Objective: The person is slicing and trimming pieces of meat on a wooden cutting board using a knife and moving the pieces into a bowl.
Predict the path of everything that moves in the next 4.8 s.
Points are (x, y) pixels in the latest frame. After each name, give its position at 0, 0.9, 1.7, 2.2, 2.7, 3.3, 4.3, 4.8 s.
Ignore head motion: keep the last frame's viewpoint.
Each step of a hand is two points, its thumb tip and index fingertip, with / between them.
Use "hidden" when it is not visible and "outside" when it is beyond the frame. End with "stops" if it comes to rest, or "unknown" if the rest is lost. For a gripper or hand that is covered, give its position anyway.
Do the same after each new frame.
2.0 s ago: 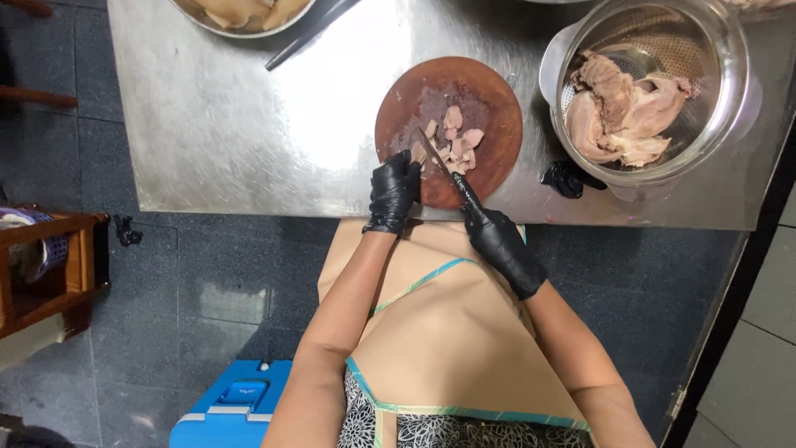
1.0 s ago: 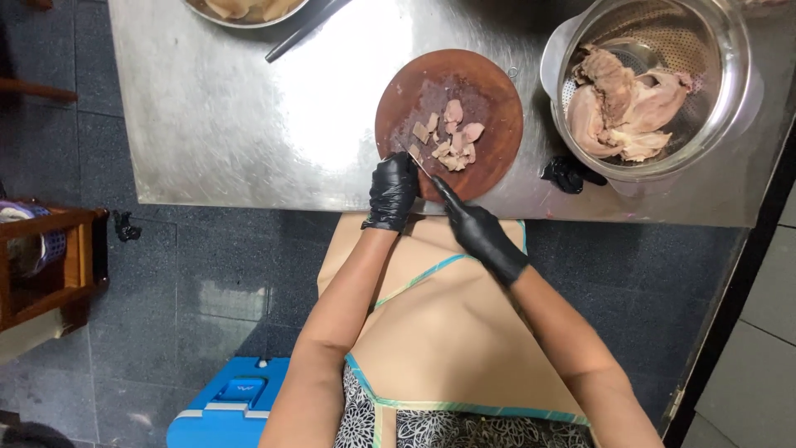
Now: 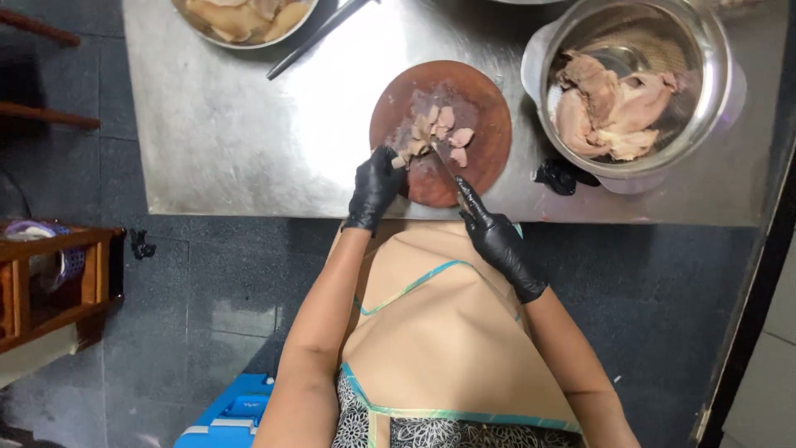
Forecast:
kitchen knife with black handle: (453, 180) (412, 156) (430, 180) (401, 140) (506, 170) (498, 164) (401, 164) (406, 154)
left hand: (405, 167)/(397, 154) (404, 173)/(397, 162) (404, 148)/(398, 138) (402, 148)/(397, 141) (453, 113)/(453, 89) (438, 128)/(436, 105) (387, 154)/(385, 146) (391, 145)/(388, 143)
right hand: (464, 216)/(461, 187) (430, 189)/(423, 156) (448, 218)/(441, 187) (420, 181)/(415, 154) (507, 204)/(509, 187) (496, 196)/(496, 183) (416, 202)/(413, 173) (419, 197)/(413, 161)

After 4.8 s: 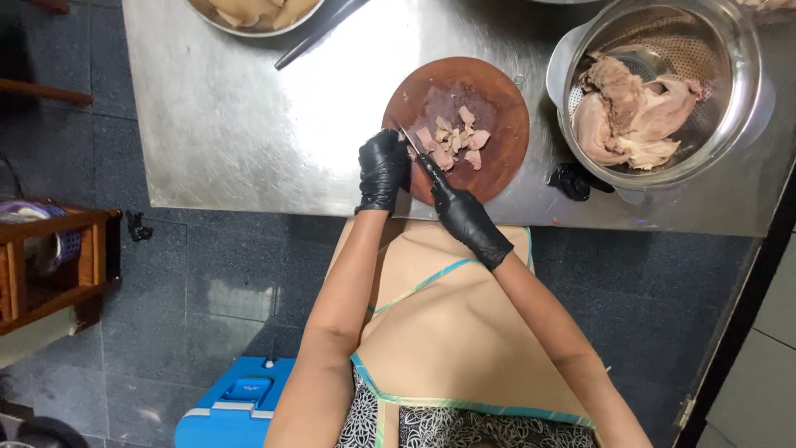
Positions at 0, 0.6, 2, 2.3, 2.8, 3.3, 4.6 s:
kitchen knife with black handle: (422, 156) (437, 177) (539, 177) (451, 174) (432, 177) (441, 168) (508, 165)
bunch of chopped meat pieces: (453, 139) (453, 139) (462, 119) (455, 134) stops
left hand: (405, 144)/(402, 141) (401, 129)/(396, 128) (490, 132)/(484, 126) (418, 146)/(403, 131) (409, 146)/(408, 139) (409, 141)/(405, 130) (462, 117)/(456, 82)
right hand: (433, 200)/(429, 163) (454, 212)/(447, 181) (531, 208)/(533, 195) (464, 215)/(461, 188) (446, 216)/(443, 187) (452, 206)/(449, 174) (504, 185)/(518, 166)

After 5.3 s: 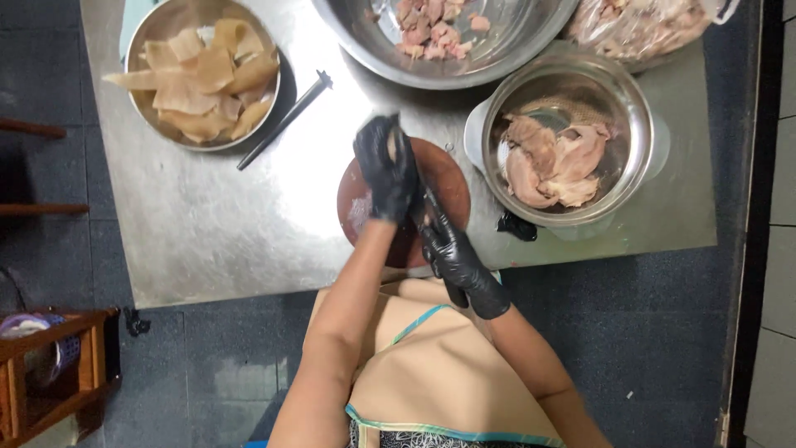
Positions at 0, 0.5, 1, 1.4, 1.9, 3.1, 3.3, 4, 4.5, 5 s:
kitchen knife with black handle: (425, 205) (502, 179) (514, 162) (507, 167) (552, 188) (637, 264) (635, 262) (446, 216) (442, 219) (412, 228)
bunch of chopped meat pieces: (397, 149) (425, 7) (443, 5) stops
large piece of cooked meat: (577, 162) (577, 162) (577, 162) (577, 162) (577, 162) (562, 157) (577, 129) (421, 192) (413, 202) (413, 203)
left hand: (401, 128)/(396, 113) (426, 6)/outside outside outside (469, 22)/outside (568, 159)/(564, 142) (566, 118)/(566, 98) (392, 213)/(400, 214) (398, 207)/(381, 179) (397, 207)/(379, 191)
right hand: (423, 224)/(428, 197) (497, 211)/(522, 176) (508, 199)/(529, 165) (504, 198)/(523, 165) (531, 224)/(555, 196) (592, 283)/(623, 263) (593, 278)/(623, 256) (447, 258)/(450, 235) (453, 249)/(451, 224) (430, 269)/(424, 246)

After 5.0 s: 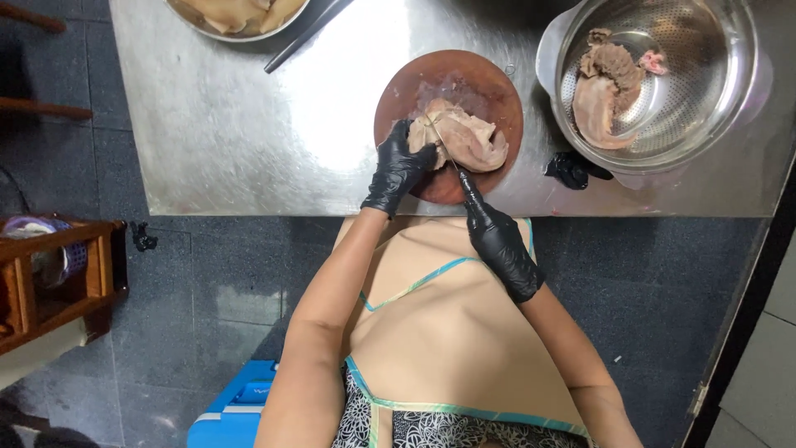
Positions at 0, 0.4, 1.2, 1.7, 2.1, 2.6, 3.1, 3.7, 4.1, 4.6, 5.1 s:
kitchen knife with black handle: (454, 165) (443, 146) (419, 120) (457, 142) (490, 107) stops
large piece of cooked meat: (458, 138) (457, 132) (453, 127) (441, 134) (432, 135) (430, 148) (458, 145) (450, 171) (457, 158) stops
left hand: (438, 141)/(419, 122) (431, 145)/(416, 122) (421, 145)/(418, 119) (407, 136)/(406, 116) (398, 140)/(404, 117) (423, 143)/(420, 113) (451, 142)/(459, 96) (438, 128)/(452, 109) (445, 132)/(448, 109) (450, 127)/(445, 117) (455, 143)/(452, 128)
right hand: (468, 212)/(465, 187) (454, 190)/(453, 160) (444, 154)/(428, 123) (468, 172)/(467, 154) (489, 137)/(500, 122) (429, 161)/(427, 112) (443, 136)/(456, 111) (447, 149)/(452, 128) (462, 124)/(467, 112) (452, 117)/(455, 114) (457, 113)/(453, 117)

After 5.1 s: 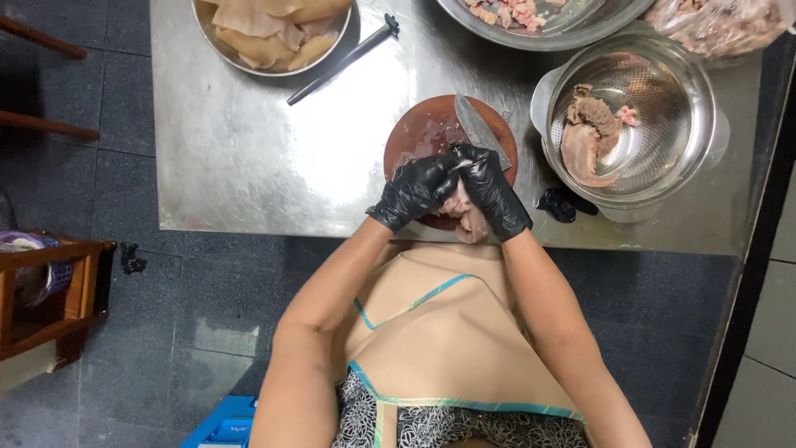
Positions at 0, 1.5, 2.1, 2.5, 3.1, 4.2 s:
kitchen knife with black handle: (490, 146) (490, 146) (490, 146) (490, 146) (510, 153) (443, 153)
large piece of cooked meat: (460, 195) (432, 179) (435, 187) (438, 180) (444, 176) (437, 178)
left hand: (458, 178)/(455, 165) (429, 168)/(425, 156) (440, 164)/(441, 153) (443, 168)/(444, 156) (421, 166)/(422, 160) (427, 172)/(425, 168)
right hand: (457, 154)/(453, 158) (446, 167)/(448, 162) (449, 170)/(458, 158) (449, 170)/(465, 155) (500, 186)/(514, 158) (453, 176)/(459, 143)

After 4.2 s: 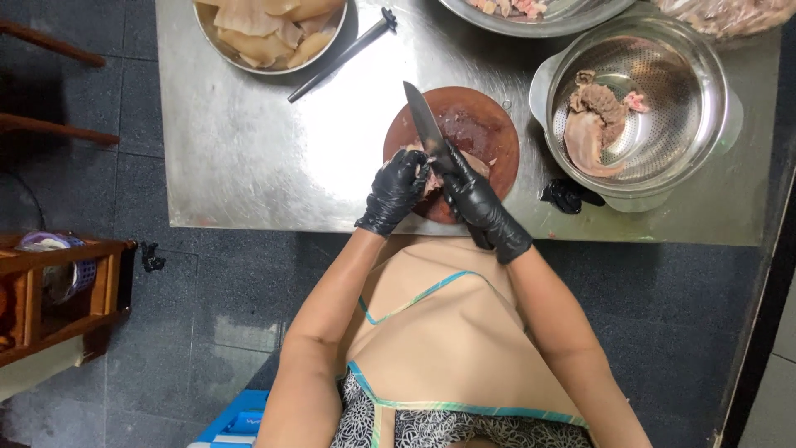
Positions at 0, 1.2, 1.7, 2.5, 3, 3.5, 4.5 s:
kitchen knife with black handle: (435, 144) (483, 112) stops
large piece of cooked meat: (434, 171) (423, 164) (448, 177) (451, 175) (451, 168) (455, 168) (431, 148)
left hand: (425, 165)/(422, 161) (431, 145)/(434, 128) (447, 156)/(443, 114) (466, 166)/(464, 122) (473, 161)/(473, 132) (476, 174)/(490, 156) (442, 173)/(441, 172)
right hand: (449, 168)/(455, 135) (430, 149)/(447, 134) (450, 148)/(464, 122) (459, 151)/(463, 116) (450, 152)/(453, 131) (458, 174)/(460, 171) (448, 187)/(450, 165)

